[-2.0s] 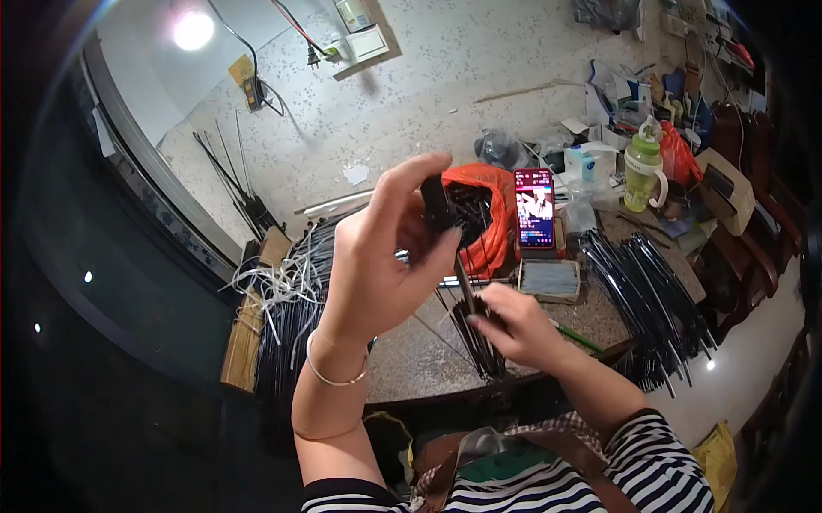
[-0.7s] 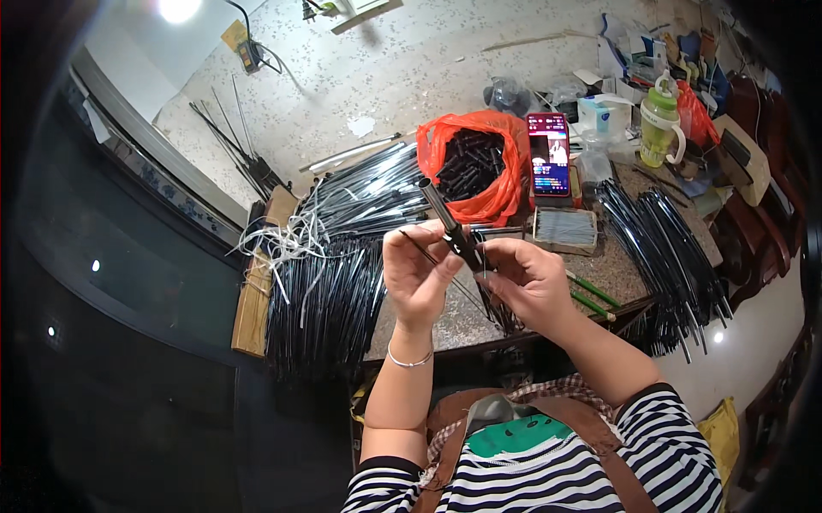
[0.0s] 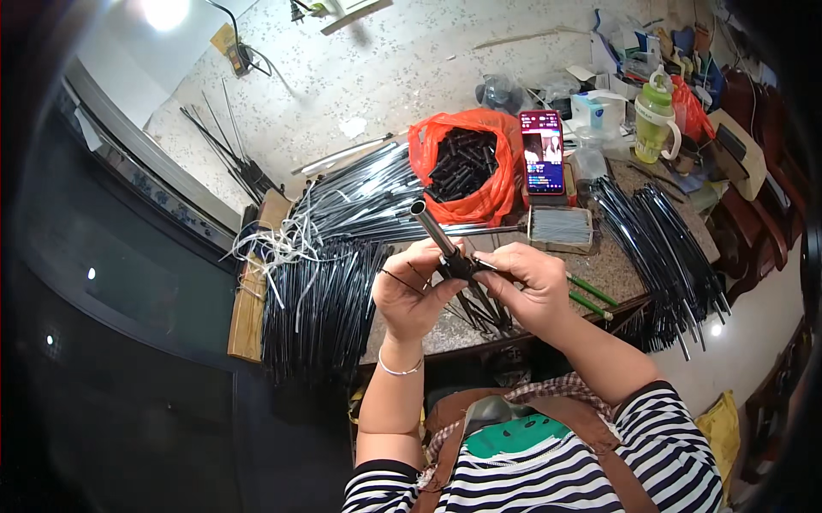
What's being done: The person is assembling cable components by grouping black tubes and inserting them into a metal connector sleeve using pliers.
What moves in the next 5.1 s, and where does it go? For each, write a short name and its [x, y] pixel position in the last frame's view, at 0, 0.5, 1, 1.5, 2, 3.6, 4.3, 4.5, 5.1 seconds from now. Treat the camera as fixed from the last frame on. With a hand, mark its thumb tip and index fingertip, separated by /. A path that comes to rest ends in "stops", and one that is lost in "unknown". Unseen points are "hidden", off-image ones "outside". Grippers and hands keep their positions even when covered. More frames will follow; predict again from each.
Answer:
metal shaft with black sleeve and ribs: [467, 276] [470, 273] [526, 270] [510, 279] [522, 284] [466, 316] [458, 309] [465, 305] [426, 318]
left hand: [475, 300]/[445, 267] [482, 294]/[461, 276] [479, 283]/[476, 280] [512, 294]/[507, 281] [522, 303]/[515, 282] [504, 336]/[483, 313] [506, 328]/[510, 303] [508, 308]/[503, 283] [481, 332]/[467, 282]
right hand: [492, 293]/[486, 274] [500, 304]/[489, 277] [542, 294]/[532, 266] [534, 300]/[540, 282] [538, 298]/[551, 287] [491, 326]/[498, 308] [490, 319]/[499, 272] [499, 313]/[500, 303] [594, 333]/[584, 306]

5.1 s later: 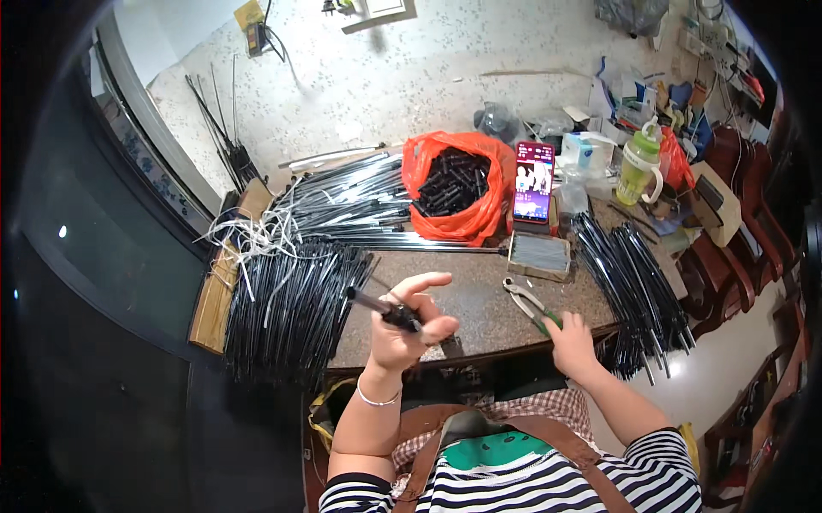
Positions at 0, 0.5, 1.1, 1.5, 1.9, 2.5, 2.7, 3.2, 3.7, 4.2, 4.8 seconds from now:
metal shaft with black sleeve and ribs: [408, 321] [401, 314] [399, 322] [412, 316] [411, 317] [412, 324] [409, 327] [411, 325] [391, 322] [434, 314] [554, 310]
green-handled pliers: [537, 309] [499, 324] [489, 315] [493, 332] [493, 334] [481, 357] [484, 345] [483, 346] [500, 288] [510, 299] [527, 295]
left hand: [462, 340]/[453, 289] [477, 358]/[425, 263] [464, 340]/[446, 288] [486, 354]/[461, 289] [482, 363]/[456, 309] [476, 328]/[456, 311] [475, 326]/[457, 311] [475, 332]/[457, 319] [390, 313]/[423, 290] [367, 311]/[414, 277] [457, 389]/[511, 387]
right hand: [561, 355]/[554, 328] [552, 370]/[557, 356] [542, 344]/[527, 306] [521, 371]/[515, 331] [533, 369]/[522, 337] [509, 409]/[502, 409] [502, 394]/[502, 391] [509, 385]/[505, 368] [521, 328]/[535, 318] [508, 339]/[521, 318] [559, 284]/[536, 303]

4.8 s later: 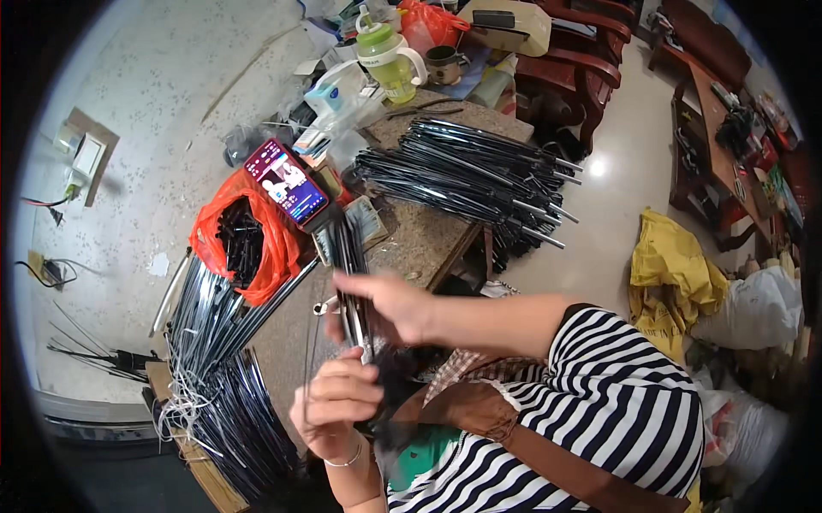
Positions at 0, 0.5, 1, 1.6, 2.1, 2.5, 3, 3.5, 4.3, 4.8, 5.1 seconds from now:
metal shaft with black sleeve and ribs: [356, 314] [475, 112] [467, 167] hidden hidden hidden hidden hidden hidden hidden hidden
bunch of thin black ribs: hidden hidden [265, 397] [262, 397] [179, 414] [320, 350] [285, 318] [363, 370] [278, 400] [301, 386] [303, 386]
left hand: [320, 467]/[374, 417] [348, 402]/[344, 387] [291, 407]/[267, 410] [286, 409]/[274, 415] [206, 411]/[205, 416] [322, 364]/[307, 336] [394, 397]/[394, 388] [464, 400]/[457, 405] [281, 403]/[300, 381] [250, 432]/[266, 413] [252, 462]/[270, 443]
right hand: [353, 274]/[346, 313] [496, 100]/[475, 110] [450, 175]/[451, 141] [413, 191]/[411, 172] [406, 297]/[387, 289] [305, 377]/[269, 317] [254, 350]/[247, 320] [397, 368]/[418, 385] [404, 395]/[418, 400] [396, 380]/[401, 346] [401, 369]/[388, 358]

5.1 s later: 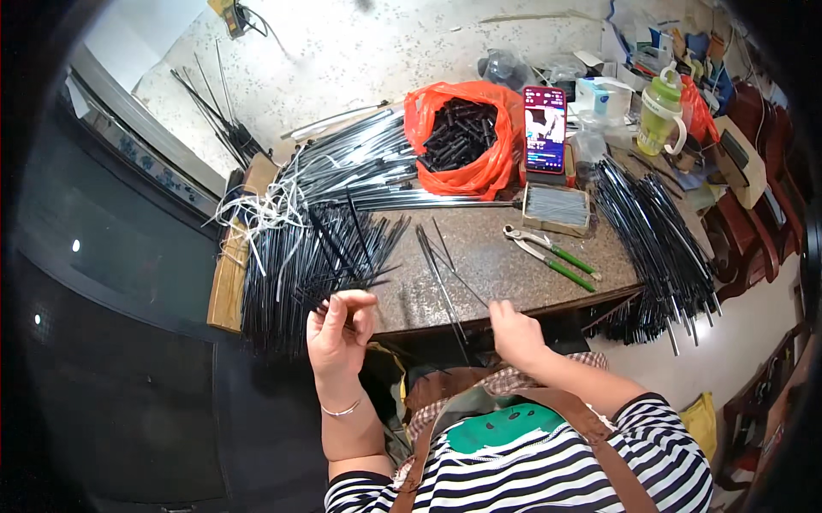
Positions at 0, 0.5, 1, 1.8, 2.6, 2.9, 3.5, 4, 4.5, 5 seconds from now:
bunch of thin black ribs: [441, 285] [451, 284] [425, 275] [500, 266] [500, 266] [500, 266] [501, 270] [473, 276] stops
single thin black rib: hidden hidden hidden hidden [460, 343] [440, 290] [454, 274] [448, 271] hidden hidden
left hand: [341, 305]/[376, 304] [343, 291]/[374, 284] [460, 267]/[475, 268] [415, 287]/[400, 276] [462, 355]/[451, 349] [451, 293]/[454, 289] [474, 310]/[492, 291] [494, 305]/[498, 286] [497, 303]/[509, 282] [485, 301]/[489, 289]
right hand: [505, 341]/[505, 323] [483, 343]/[472, 362] [511, 346]/[515, 331] [523, 247]/[554, 213] [482, 370]/[473, 331] [504, 345]/[510, 318] [520, 317]/[527, 327] [499, 310]/[501, 320] [490, 318]/[493, 326] [505, 311]/[504, 320]

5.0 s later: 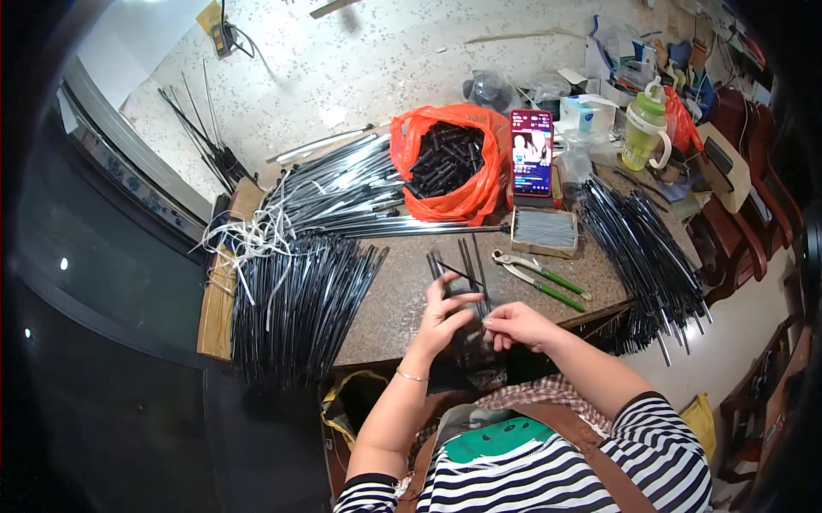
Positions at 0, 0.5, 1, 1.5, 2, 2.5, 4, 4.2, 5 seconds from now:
bunch of thin black ribs: [462, 295] [432, 303] [422, 304] [464, 294] [465, 304] [466, 300] [471, 308] stops
thin silver wire: hidden hidden hidden hidden hidden hidden hidden [528, 235] [494, 279]
left hand: [475, 325]/[479, 312] [453, 326]/[464, 314] [440, 320]/[442, 317] [489, 309]/[496, 297] [483, 301]/[488, 286] [483, 303]/[491, 292] [494, 295]/[502, 289] [488, 297]/[496, 292] [495, 305]/[504, 297]
right hand: [496, 333]/[495, 342] [519, 331]/[518, 333] [530, 328]/[528, 328] [490, 299]/[500, 251] [506, 329]/[502, 306] [509, 349]/[511, 332] [556, 252]/[557, 246] [542, 249]/[538, 241] [523, 296]/[513, 288]

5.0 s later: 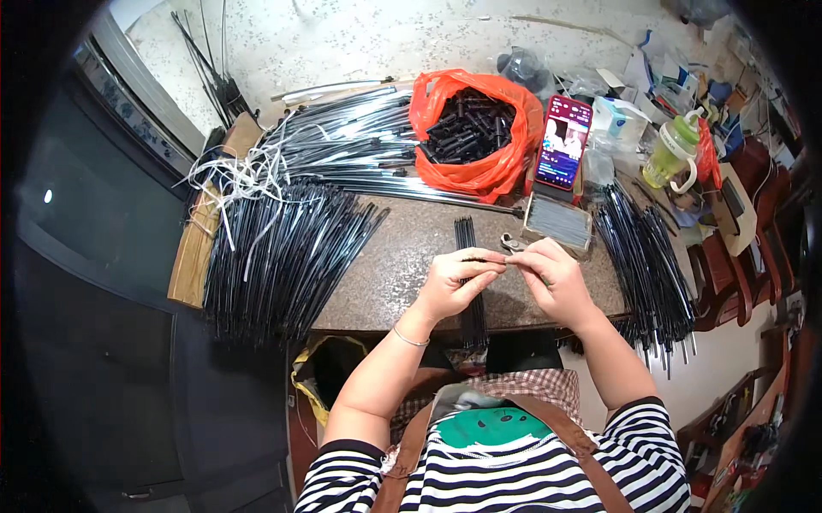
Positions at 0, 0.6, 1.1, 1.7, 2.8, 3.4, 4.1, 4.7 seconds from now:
bunch of thin black ribs: [470, 285] [470, 283] [471, 288] [481, 324] [435, 358] [438, 365] stops
thin silver wire: [506, 260] [494, 264] [477, 271] hidden [395, 432] [395, 444] [399, 439] [399, 436]
left hand: [500, 288]/[511, 281] [505, 295]/[513, 287] [503, 313]/[507, 307] [505, 396]/[538, 358] [450, 367]/[464, 358] stops
right hand: [532, 284]/[525, 274] [532, 284]/[515, 273] [504, 293]/[491, 272] [470, 292]/[455, 265] [561, 243]/[556, 234] [504, 320]/[501, 313] [506, 320]/[502, 312] [535, 300]/[532, 292]

